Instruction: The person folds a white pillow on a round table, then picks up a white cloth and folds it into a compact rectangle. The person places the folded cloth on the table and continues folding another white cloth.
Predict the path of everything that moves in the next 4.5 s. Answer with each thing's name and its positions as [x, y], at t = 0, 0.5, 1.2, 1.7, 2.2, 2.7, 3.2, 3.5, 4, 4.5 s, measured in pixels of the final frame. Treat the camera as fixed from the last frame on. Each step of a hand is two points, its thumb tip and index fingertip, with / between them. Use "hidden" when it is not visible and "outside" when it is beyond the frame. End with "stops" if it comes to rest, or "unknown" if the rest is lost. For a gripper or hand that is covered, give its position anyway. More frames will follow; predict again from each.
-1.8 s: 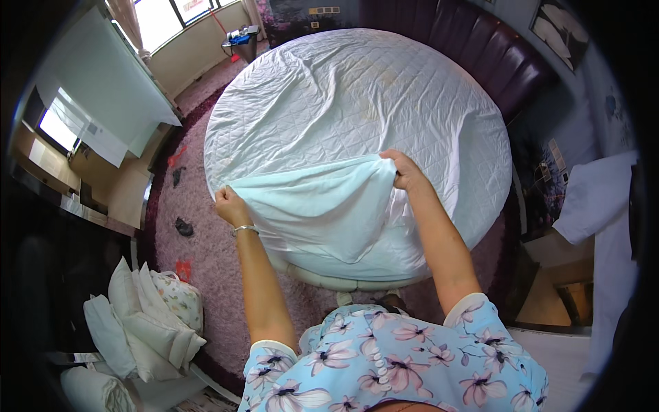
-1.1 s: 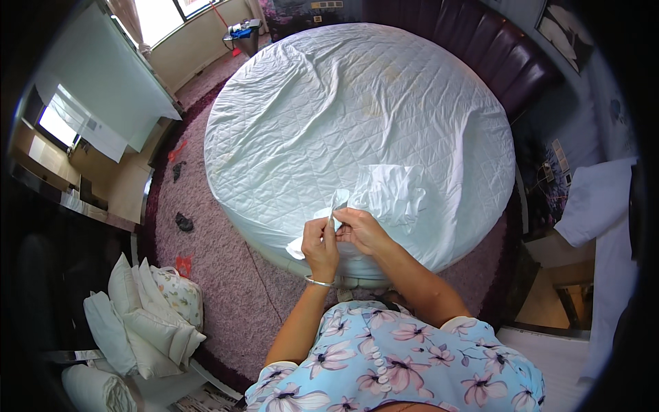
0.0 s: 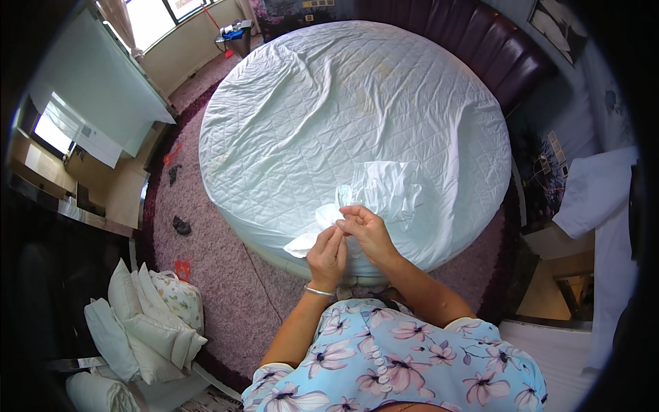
white pillowcase: [321, 222] [335, 251] [345, 260] [345, 265] [349, 262] [335, 232] [325, 212] [324, 226] [320, 220] [319, 207]
left hand: [341, 237]/[340, 228] [328, 227]/[328, 223] [330, 241]/[329, 238] [332, 250]/[330, 248] [308, 240]/[303, 236] [278, 210]/[277, 212] [273, 214]/[266, 202] [269, 241]/[268, 236] [269, 183]/[269, 182] [282, 170]/[276, 164]
right hand: [342, 222]/[340, 211] [352, 273]/[347, 260] [351, 293]/[349, 290] [353, 295]/[354, 293] [393, 271]/[393, 267] [398, 213]/[394, 205] [374, 171]/[369, 165] [389, 196]/[382, 189] [344, 153]/[339, 151] [322, 156]/[326, 144]

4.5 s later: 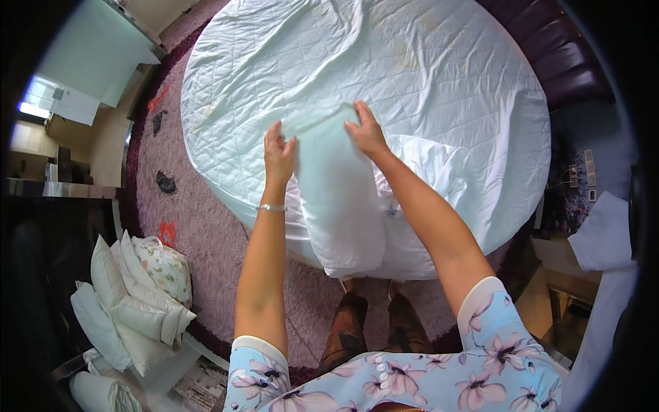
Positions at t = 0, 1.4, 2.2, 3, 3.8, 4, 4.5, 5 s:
left hand: [288, 137]/[280, 128] [322, 269]/[325, 272] [322, 270]/[316, 257] [316, 273]/[327, 274] [343, 272]/[340, 279] [352, 255]/[345, 255] [362, 270]/[360, 266] [363, 281]/[362, 270]
right hand: [349, 122]/[355, 105] [380, 248]/[384, 250] [371, 250]/[375, 246] [370, 255]/[368, 255] [370, 270]/[370, 269] [367, 270]/[367, 271] [357, 279]/[355, 277] [364, 279]/[355, 279]

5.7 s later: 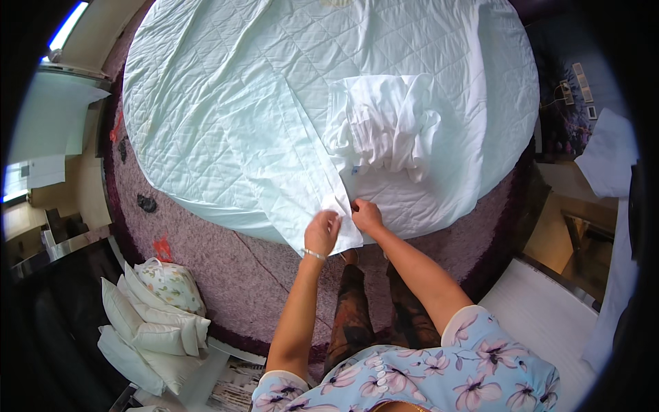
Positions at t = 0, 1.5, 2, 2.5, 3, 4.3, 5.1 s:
left hand: [340, 219]/[336, 218] [332, 192]/[326, 198] [300, 245]/[294, 242] [325, 253]/[325, 254] [333, 237]/[340, 238] [318, 264]/[317, 261] [358, 243]/[364, 251]
right hand: [349, 210]/[350, 206] [349, 244]/[347, 247] [350, 234]/[344, 240] [364, 227]/[365, 221] [368, 229]/[370, 228] [364, 233]/[373, 230] [359, 227]/[363, 232]

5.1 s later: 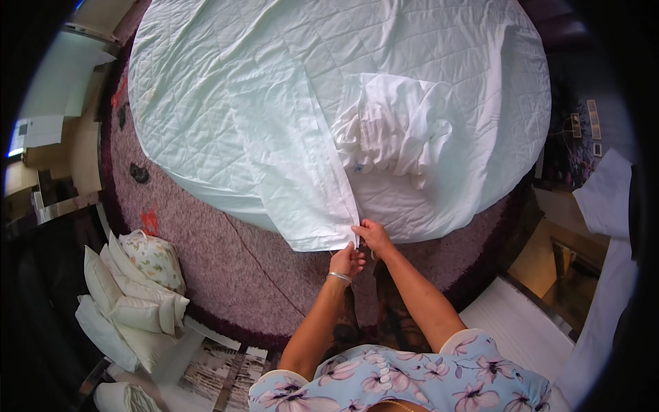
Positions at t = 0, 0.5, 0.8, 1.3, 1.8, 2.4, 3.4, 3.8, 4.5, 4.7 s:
white pillowcase: [295, 157] [295, 158] [292, 157] [291, 152] [289, 151] [292, 150] [304, 155] [300, 149] [292, 149] [288, 141]
left hand: [351, 241]/[356, 250] [359, 230]/[348, 233] [359, 231]/[353, 232] [345, 203]/[341, 207] [327, 157]/[324, 161] [325, 149]/[317, 142] [292, 78]/[284, 72] [278, 64]/[270, 59] [284, 143]/[272, 125] [292, 167]/[280, 151]
right hand: [354, 225]/[357, 231] [360, 223]/[358, 227] [363, 221]/[364, 222] [357, 211]/[365, 209] [345, 196]/[349, 197] [337, 179]/[344, 172] [309, 99]/[314, 99] [304, 88]/[308, 88] [298, 136]/[298, 115] [294, 157]/[294, 138]

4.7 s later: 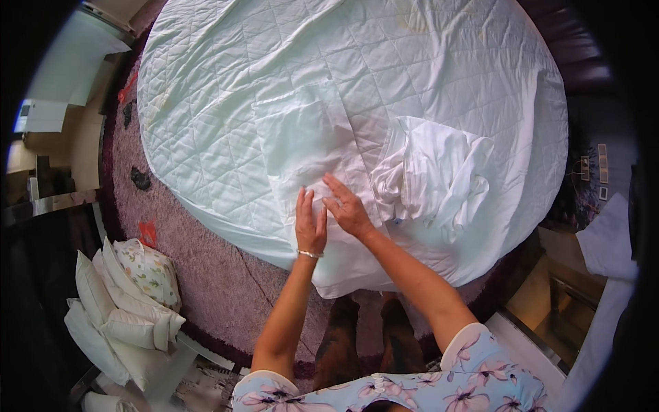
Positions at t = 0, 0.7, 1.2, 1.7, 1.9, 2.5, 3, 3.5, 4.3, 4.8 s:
white pillowcase: [321, 180] [328, 191] [329, 190] [340, 261] [341, 271] [332, 222] [330, 221] [327, 213] [297, 175] [289, 181]
left hand: [323, 210]/[311, 191] [338, 279]/[323, 266] [316, 275]/[315, 272] [327, 340]/[323, 337] [314, 331]/[291, 317] [275, 193]/[278, 191] [285, 191]/[282, 191] [275, 172]/[273, 176] [288, 182]/[271, 163] [392, 278]/[390, 272]
right hand: [327, 201]/[328, 178] [369, 261]/[372, 247] [372, 260]/[376, 255] [383, 328]/[388, 320] [387, 313]/[394, 294] [362, 174]/[362, 174] [350, 176]/[358, 167] [340, 164]/[350, 161] [331, 190]/[334, 167] [440, 220]/[442, 216]

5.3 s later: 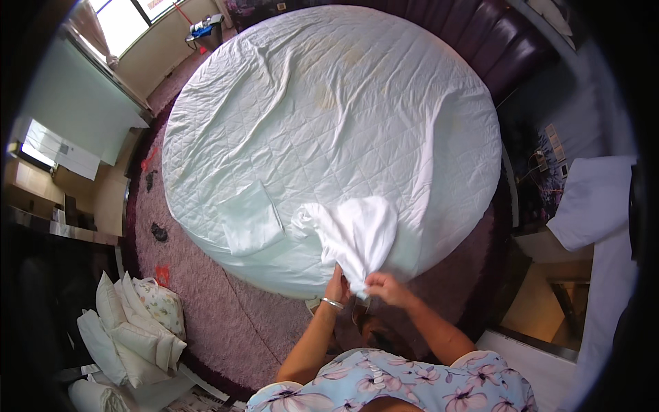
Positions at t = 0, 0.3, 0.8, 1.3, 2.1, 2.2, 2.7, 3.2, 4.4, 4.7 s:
white pillowcase with blue mark: [355, 235] [351, 266] [335, 296] [306, 301] [335, 264] [335, 264] [330, 262] [350, 267] [338, 294] [342, 283]
left hand: [338, 264]/[350, 265] [332, 279]/[334, 277] [345, 329]/[348, 327] [316, 335]/[311, 331] [337, 310]/[337, 303] [353, 311]/[355, 302] [338, 311]/[337, 309] [318, 271]/[326, 270] [315, 297]/[312, 298] [301, 288]/[298, 281]
right hand: [366, 291]/[366, 289] [363, 317]/[364, 316] [347, 280]/[345, 292] [330, 245]/[329, 248] [351, 279]/[350, 278] [334, 289]/[341, 295] [354, 248]/[334, 248] [391, 282]/[364, 282] [358, 260]/[355, 259] [367, 249]/[372, 246]

